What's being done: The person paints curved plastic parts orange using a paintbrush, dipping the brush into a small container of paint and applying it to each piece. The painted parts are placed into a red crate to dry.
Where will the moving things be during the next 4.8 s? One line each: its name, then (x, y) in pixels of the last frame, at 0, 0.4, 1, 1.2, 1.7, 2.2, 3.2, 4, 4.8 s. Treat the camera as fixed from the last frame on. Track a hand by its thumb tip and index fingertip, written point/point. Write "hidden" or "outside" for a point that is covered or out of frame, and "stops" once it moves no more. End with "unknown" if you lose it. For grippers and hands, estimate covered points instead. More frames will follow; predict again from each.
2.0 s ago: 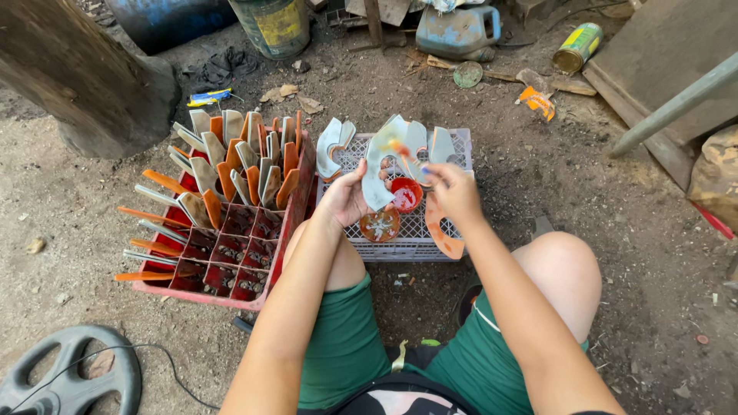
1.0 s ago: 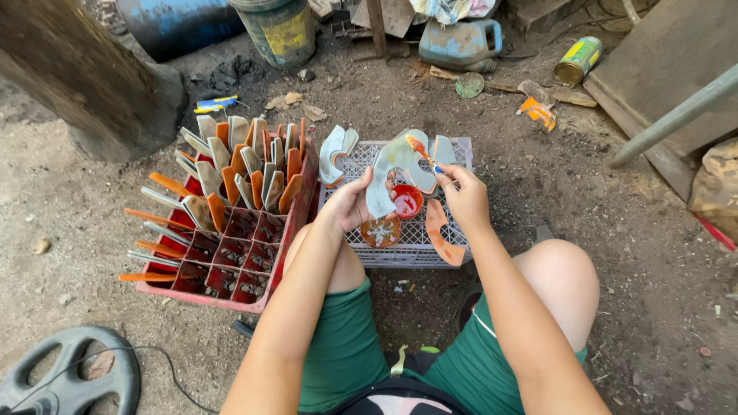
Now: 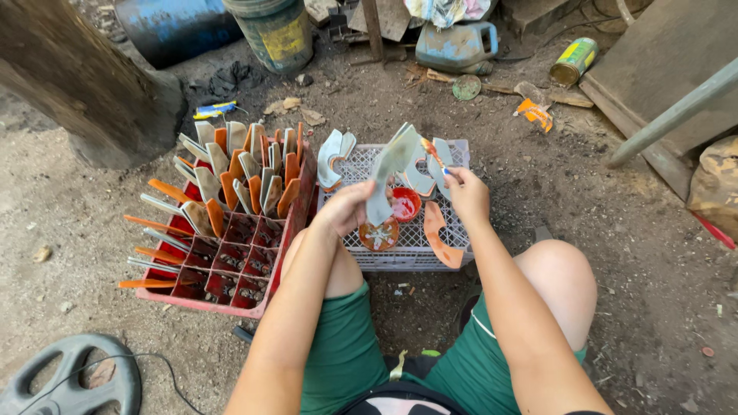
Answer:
gray curved plastic pieces (small stack): (389, 163) (387, 173) (375, 169) (386, 179) (387, 178) (380, 170) (376, 161) (377, 153) (368, 151)
orange-stained toothbrush with blue and white handle: (443, 167) (437, 168) (410, 188) (422, 172) (432, 170) (436, 165) (430, 165) (455, 156) (429, 160)
left hand: (371, 182)/(389, 183) (376, 199)/(374, 178) (365, 193)/(358, 164) (372, 203)/(357, 155) (367, 196)/(349, 153) (372, 195)/(339, 154) (356, 169)/(386, 183) (354, 171)/(381, 170) (358, 167)/(383, 164)
right hand: (443, 178)/(446, 172) (443, 177)/(446, 168) (416, 195)/(413, 187) (431, 180)/(431, 171) (439, 180)/(438, 172) (442, 175)/(439, 167) (428, 178)/(427, 180) (448, 167)/(435, 171) (433, 170)/(417, 172)

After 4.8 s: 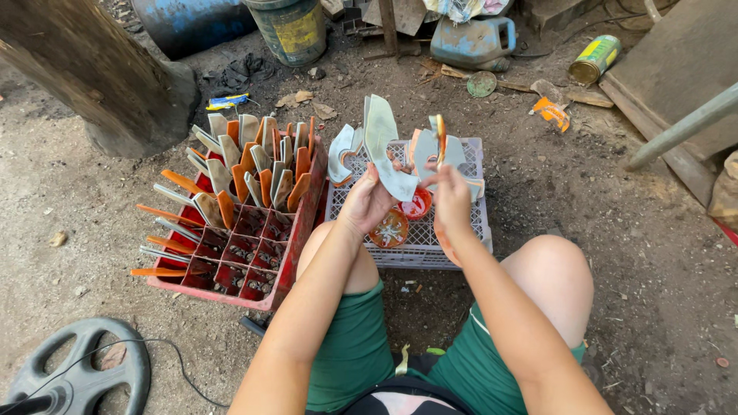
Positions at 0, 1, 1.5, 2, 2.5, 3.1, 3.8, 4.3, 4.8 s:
gray curved plastic pieces (small stack): (378, 144) (388, 151) (399, 159) (422, 142) (428, 183) (432, 189) (397, 177) (403, 174) (398, 179)
orange-stained toothbrush with blue and white handle: (441, 156) (452, 158) (480, 149) (481, 160) (468, 156) (467, 150) (438, 187) (422, 201) (451, 177)
left hand: (368, 160)/(393, 158) (365, 168)/(393, 171) (376, 177)/(400, 178) (387, 167)/(417, 189) (398, 201)/(442, 156) (393, 202)/(407, 184) (373, 196)/(376, 185) (381, 202)/(383, 179) (370, 196)/(376, 186)
right hand: (444, 166)/(427, 167) (460, 166)/(459, 164) (489, 151)/(458, 170) (446, 166)/(446, 177) (450, 179)/(450, 178) (452, 163)/(453, 169) (445, 194)/(449, 190) (436, 200)/(440, 195) (452, 187)/(455, 183)

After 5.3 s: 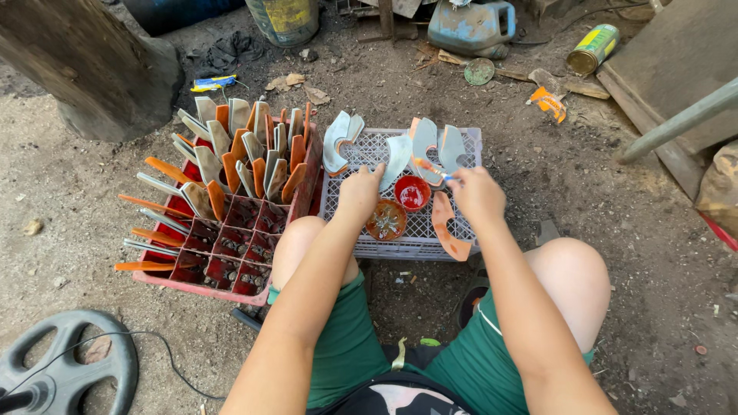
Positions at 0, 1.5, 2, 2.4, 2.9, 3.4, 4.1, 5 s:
gray curved plastic pieces (small stack): (394, 165) (405, 183) (402, 176) (402, 176) (390, 175) (398, 172) (397, 167) (388, 174)
orange-stained toothbrush with blue and white handle: (444, 176) (451, 171) (455, 172) (459, 167) (456, 174) (438, 190) (437, 191) (436, 171)
left hand: (371, 192)/(381, 165) (369, 189)/(380, 181) (368, 188)/(379, 178) (366, 192)/(381, 176) (364, 190)/(370, 179) (367, 190)/(376, 179) (366, 188)/(374, 170) (374, 182)/(399, 181)
right hand: (451, 185)/(455, 181) (450, 183)/(452, 178) (458, 182)/(461, 177) (459, 178)/(463, 173) (458, 184)/(463, 178) (452, 191)/(457, 181) (444, 197)/(446, 195) (440, 182)/(439, 174)

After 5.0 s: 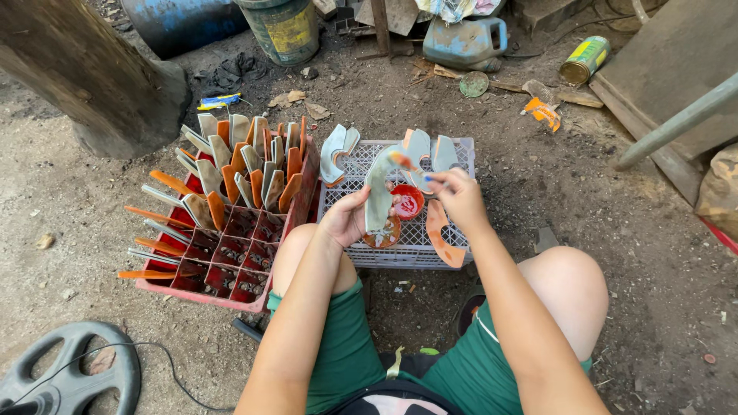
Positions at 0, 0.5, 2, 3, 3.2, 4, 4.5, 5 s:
orange-stained toothbrush with blue and white handle: (424, 175) (429, 167) (435, 180) (428, 177) (427, 177) (434, 175) (456, 172) (454, 175)
left hand: (363, 186)/(388, 185) (357, 185)/(382, 186) (369, 187)/(391, 182) (384, 192)/(400, 190) (383, 191)/(401, 192) (373, 191)/(396, 186) (363, 192)/(391, 184) (362, 198)/(385, 198)
right hand: (428, 186)/(427, 178) (433, 179)/(433, 172) (439, 186)/(441, 182) (425, 190)/(429, 187) (424, 190)/(427, 187) (448, 178)/(445, 175) (461, 182)/(457, 174) (458, 185)/(456, 177)

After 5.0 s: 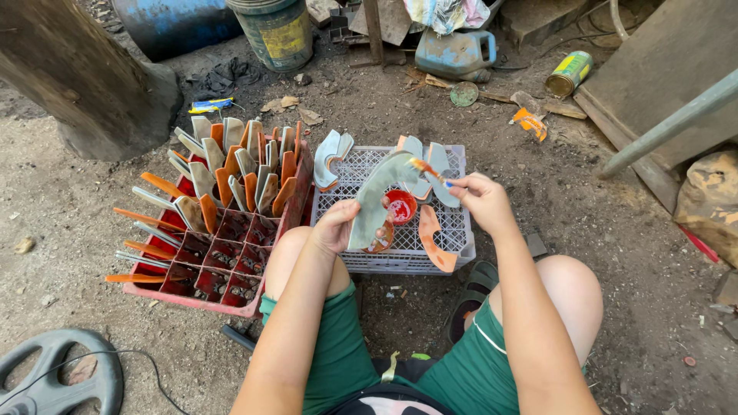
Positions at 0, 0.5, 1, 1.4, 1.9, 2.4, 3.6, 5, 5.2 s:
gray curved plastic pieces (small stack): (374, 190) (371, 186) (375, 189) (374, 179) (376, 184) (368, 176) (355, 169) (230, 213) (230, 198)
orange-stained toothbrush with blue and white handle: (445, 182) (444, 184) (437, 177) (449, 172) (420, 184) (438, 180) (385, 216) stops
left hand: (355, 204)/(378, 204) (351, 201)/(380, 197) (359, 202)/(383, 201) (358, 201)/(382, 193) (362, 204)/(387, 197) (354, 200)/(374, 186) (320, 189)/(327, 171) (208, 271)/(214, 242) (228, 291)/(222, 270)
right hand: (449, 192)/(447, 184) (449, 193)/(450, 184) (437, 193)/(436, 184) (449, 184)/(448, 178) (430, 193)/(430, 181) (446, 184)/(447, 190) (384, 195)/(386, 181) (154, 256)/(146, 228) (153, 231)/(145, 210)

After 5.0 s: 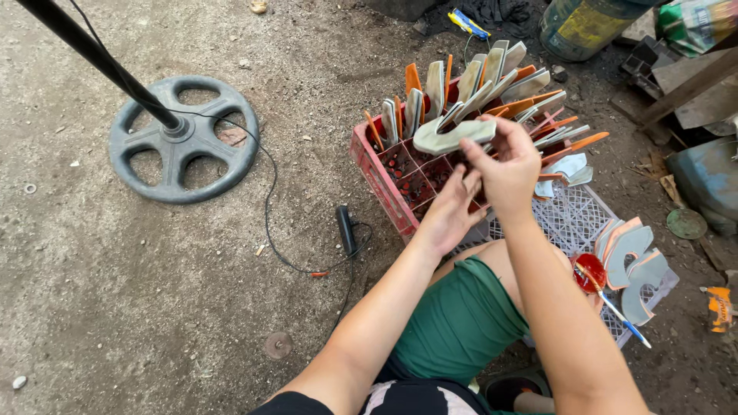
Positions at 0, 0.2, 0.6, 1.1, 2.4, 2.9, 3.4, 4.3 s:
gray curved plastic pieces (small stack): (452, 137) (461, 126) (444, 128) (436, 143) (451, 131) stops
orange-stained toothbrush with blue and white handle: (611, 307) (611, 307) (611, 307) (611, 307) (611, 307) (608, 297) (610, 298) (702, 340)
orange curved plastic piece: (580, 333) (580, 333) (580, 333) (580, 333) (580, 333) (568, 327) (563, 334) (618, 229)
left hand: (461, 186)/(465, 162) (447, 210)/(441, 185) (397, 203)/(394, 184) (394, 204)/(391, 187) (527, 244)/(531, 213) (577, 350)/(561, 342) (555, 354)/(555, 343) (594, 242)/(604, 232)
right hand: (465, 143)/(483, 118) (479, 123)/(484, 100) (450, 111)/(447, 93) (441, 131)/(437, 108) (663, 219)/(668, 210) (599, 303)/(612, 301) (608, 312)/(604, 303) (682, 336)/(692, 333)

